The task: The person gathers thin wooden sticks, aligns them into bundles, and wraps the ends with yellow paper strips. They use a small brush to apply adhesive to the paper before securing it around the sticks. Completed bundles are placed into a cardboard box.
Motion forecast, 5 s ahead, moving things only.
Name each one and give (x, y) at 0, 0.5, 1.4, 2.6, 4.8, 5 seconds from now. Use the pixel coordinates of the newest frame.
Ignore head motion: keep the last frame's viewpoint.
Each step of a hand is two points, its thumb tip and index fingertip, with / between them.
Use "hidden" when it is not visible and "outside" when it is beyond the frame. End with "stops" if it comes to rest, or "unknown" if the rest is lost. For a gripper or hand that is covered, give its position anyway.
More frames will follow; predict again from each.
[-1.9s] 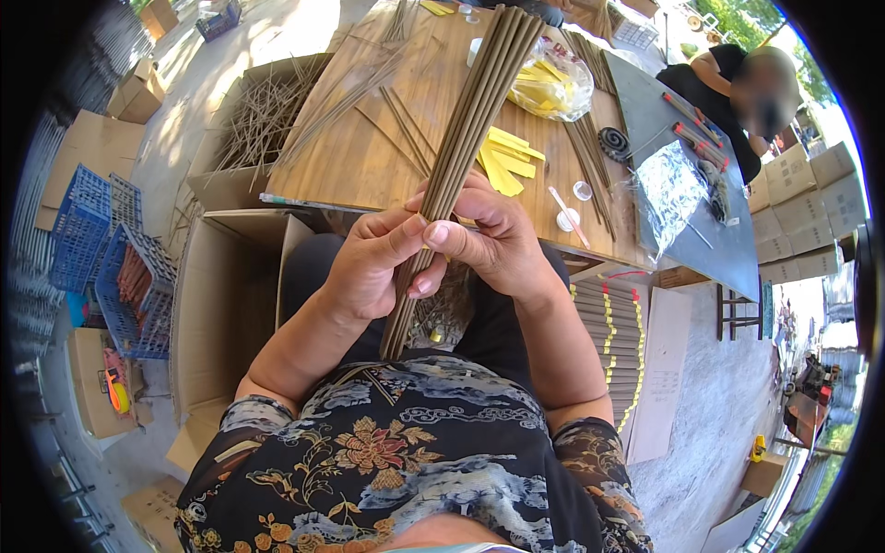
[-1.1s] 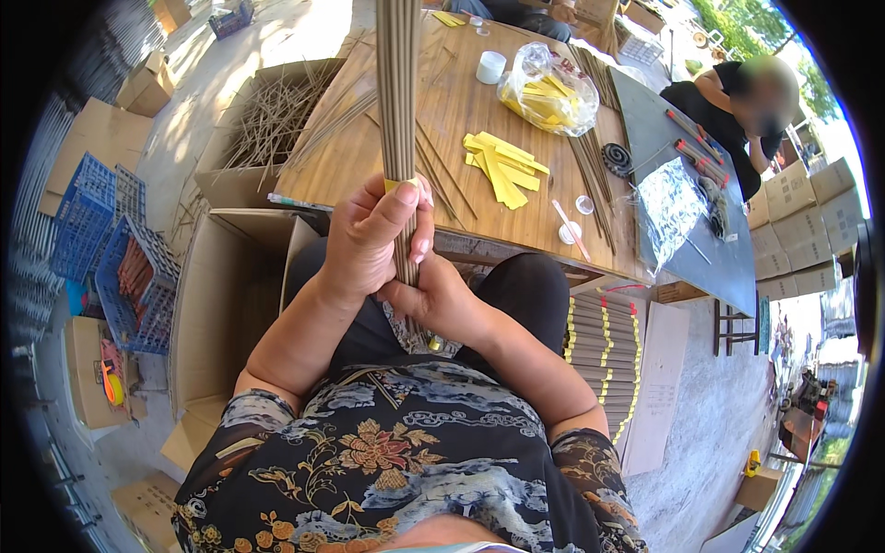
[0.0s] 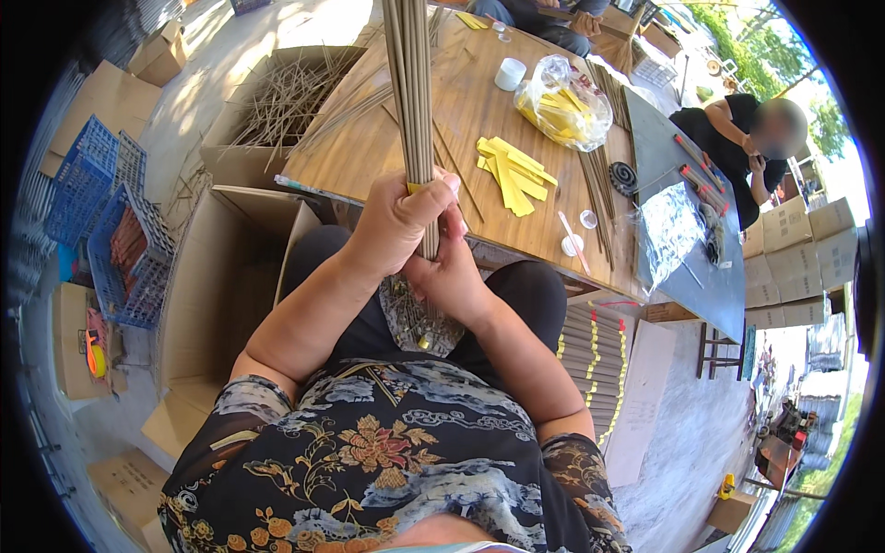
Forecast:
bundle of thin wooden sticks: (418, 152) (398, 157) (396, 221) (404, 199) (385, 319) (381, 337)
left hand: (456, 179)/(453, 201) (423, 121)/(415, 124) (371, 81)/(382, 88) (368, 132)/(390, 100) (481, 292)/(488, 265) (467, 282)/(477, 280)
right hand: (399, 263)/(403, 229) (420, 233)/(435, 210) (373, 250)/(377, 256) (398, 219)/(405, 198) (460, 237)/(481, 239) (467, 229)/(470, 237)

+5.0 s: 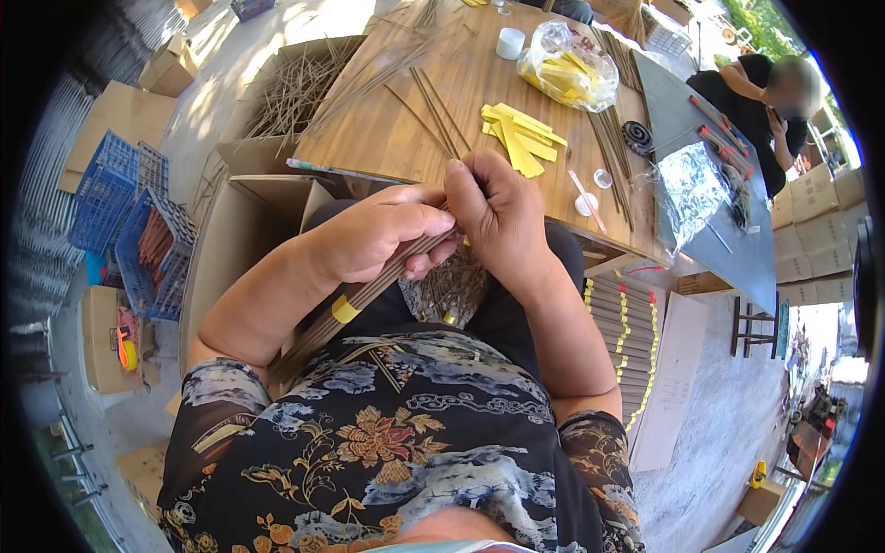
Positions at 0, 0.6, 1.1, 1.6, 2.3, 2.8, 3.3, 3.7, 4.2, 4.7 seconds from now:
bundle of thin wooden sticks: (371, 288) (372, 274) (345, 249) (346, 245) (340, 248) (340, 263) (341, 268) (341, 268) (346, 269) (366, 257)
yellow paper strip: hidden hidden hidden (516, 141) (482, 158) (396, 195) (394, 196) (394, 186) (401, 192) (404, 188)
left hand: (452, 226)/(467, 227) (419, 183)/(434, 215) (387, 162)/(400, 198) (392, 176)/(398, 204) (389, 173)/(397, 201) (384, 186)/(403, 208) (379, 190)/(405, 207) (382, 182)/(406, 211) (384, 187)/(412, 207) (395, 198)/(414, 180)
right hand: (451, 176)/(459, 186) (435, 204)/(429, 173) (487, 131)/(481, 123) (507, 146)/(523, 145) (481, 148)/(473, 136) (402, 196)/(406, 207) (400, 197)/(409, 209) (400, 194)/(410, 207) (403, 203)/(419, 209) (416, 206)/(418, 205)

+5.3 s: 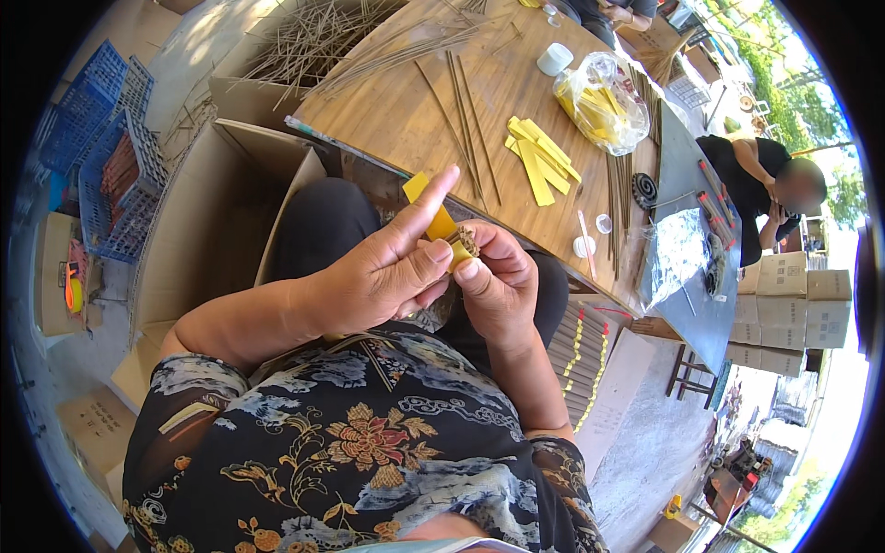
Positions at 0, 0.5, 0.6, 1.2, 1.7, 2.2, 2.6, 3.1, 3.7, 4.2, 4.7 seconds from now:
bundle of thin wooden sticks: (394, 297) (389, 315) (390, 318) (393, 325) (396, 322) (368, 314) (401, 293) (414, 304) (432, 320) (482, 344) (526, 274)
yellow paper strip: (438, 221) (441, 253) (448, 257) (462, 301) (471, 317) (470, 277) (458, 245) (462, 263) (477, 290) (513, 307) (561, 223)
left hand: (445, 248)/(453, 184) (457, 277)/(466, 222) (461, 281)/(473, 227) (464, 293)/(496, 237) (470, 266)/(502, 255) (464, 253)/(479, 211) (457, 257)/(457, 231) (448, 257)/(472, 254) (466, 265)/(497, 258) (529, 311)/(516, 315) (562, 209)/(562, 218)
right hand: (466, 267)/(453, 234) (466, 303)/(461, 270) (469, 303)/(465, 276) (478, 303)/(471, 287) (481, 315)/(474, 297) (564, 302)/(526, 233) (470, 267)/(475, 258) (466, 285)/(481, 269) (484, 317)/(499, 259) (501, 336)/(533, 283) (610, 240)/(616, 236)

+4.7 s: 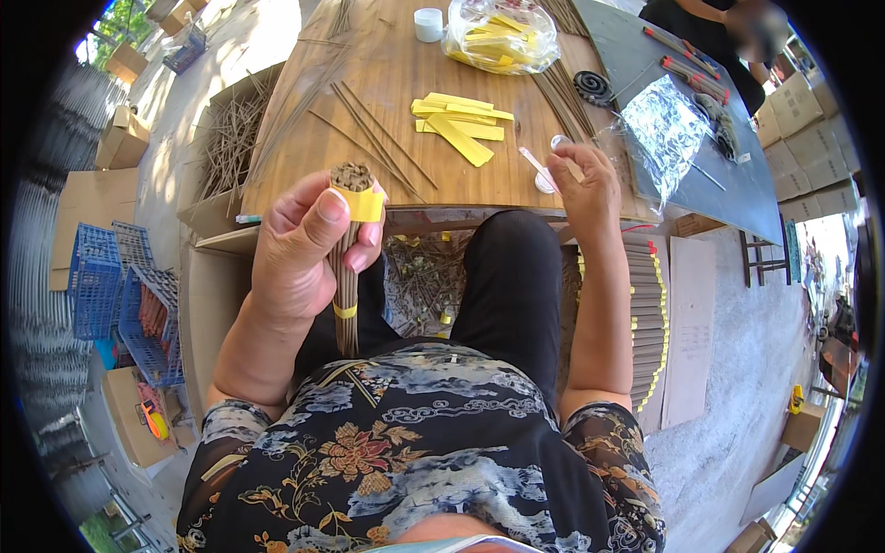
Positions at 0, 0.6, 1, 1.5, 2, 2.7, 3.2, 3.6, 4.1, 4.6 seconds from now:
bundle of thin wooden sticks: (347, 274) (386, 249) (381, 235) (352, 212) (349, 212) (321, 260) (319, 262) (321, 261) (325, 262) (329, 261)
yellow paper strip: (359, 205) (390, 182) (385, 173) (340, 142) (347, 132) (309, 172) (305, 170) stops
flat pale glue applicator: (545, 174) (570, 167) (568, 188) (573, 188) (570, 182) (386, 193) (386, 193) (390, 186) (382, 182) (383, 176)
left hand: (326, 200)/(377, 193) (362, 163)/(406, 175) (354, 161)/(396, 163) (303, 141)/(362, 121) (311, 133)/(342, 102) (280, 165)/(324, 146) (260, 163)/(334, 159) (254, 164)/(334, 159) (257, 161)/(337, 160) (263, 154)/(340, 146)
right hand: (545, 161)/(553, 153) (581, 193)/(578, 189) (583, 193)/(581, 198) (587, 191)/(593, 201) (590, 193)/(590, 199) (421, 205)/(408, 214) (419, 208)/(407, 214) (426, 203)/(416, 198) (426, 199)/(416, 193) (424, 207)/(424, 174)

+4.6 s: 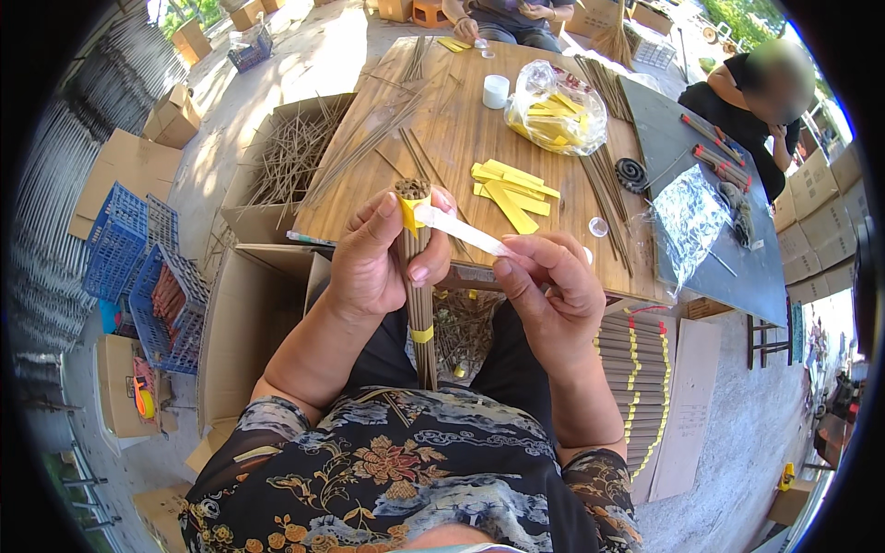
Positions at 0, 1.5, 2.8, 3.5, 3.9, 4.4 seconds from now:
bundle of thin wooden sticks: (419, 297) (463, 289) (425, 312) (418, 275) (419, 263) (406, 260)
yellow paper strip: (412, 212) (495, 248) (447, 254) (404, 209) (404, 201) (333, 155)
flat pale glue applicator: (469, 235) (583, 257) stops
left hand: (380, 189)/(448, 203) (481, 239)/(495, 227) (413, 228)/(476, 244) (421, 210)/(437, 213) (429, 187)/(430, 196) (359, 146)/(361, 166)
right hand: (501, 270)/(508, 243) (504, 275)/(524, 213) (459, 259)/(447, 213) (399, 296)/(397, 264) (400, 272)/(420, 236) (400, 303)/(401, 288)

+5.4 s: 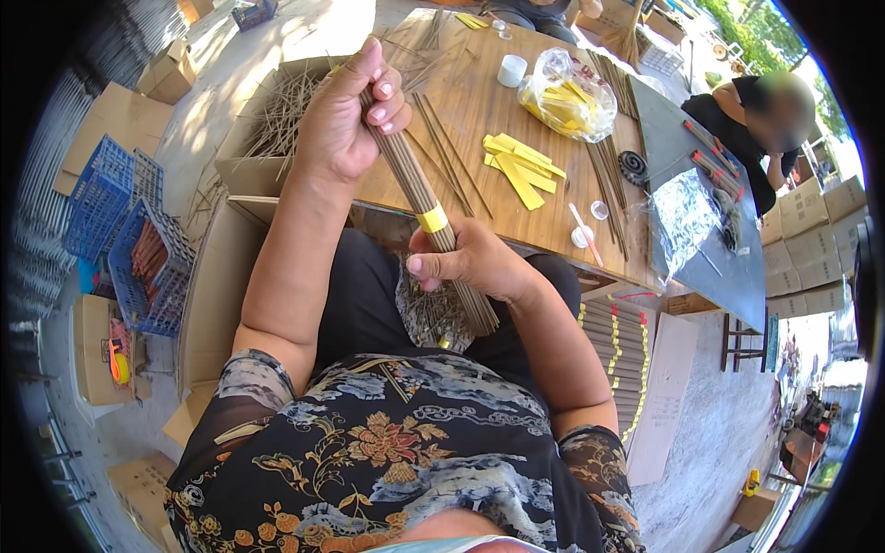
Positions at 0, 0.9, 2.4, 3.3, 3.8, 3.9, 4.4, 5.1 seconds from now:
bundle of thin wooden sticks: (425, 203) (412, 148) (412, 137) (429, 132) (442, 205) (447, 196) (425, 186) (420, 211)
yellow paper strip: hidden outside (355, 12) outside (516, 351) (502, 346) (476, 307) (481, 334)
left hand: (362, 45)/(376, 75) (442, 172)/(453, 184) (451, 151)/(449, 165) (467, 151)/(456, 156) (424, 172)/(468, 124) (393, 156)/(379, 66) (422, 114)/(415, 102) (383, 62)/(399, 75)
right hand: (410, 251)/(417, 254) (418, 234)/(431, 214) (427, 224)/(443, 197) (431, 223)/(445, 187) (458, 238)/(441, 253) (453, 239)/(439, 246) (416, 223)/(437, 191) (411, 239)/(428, 251)

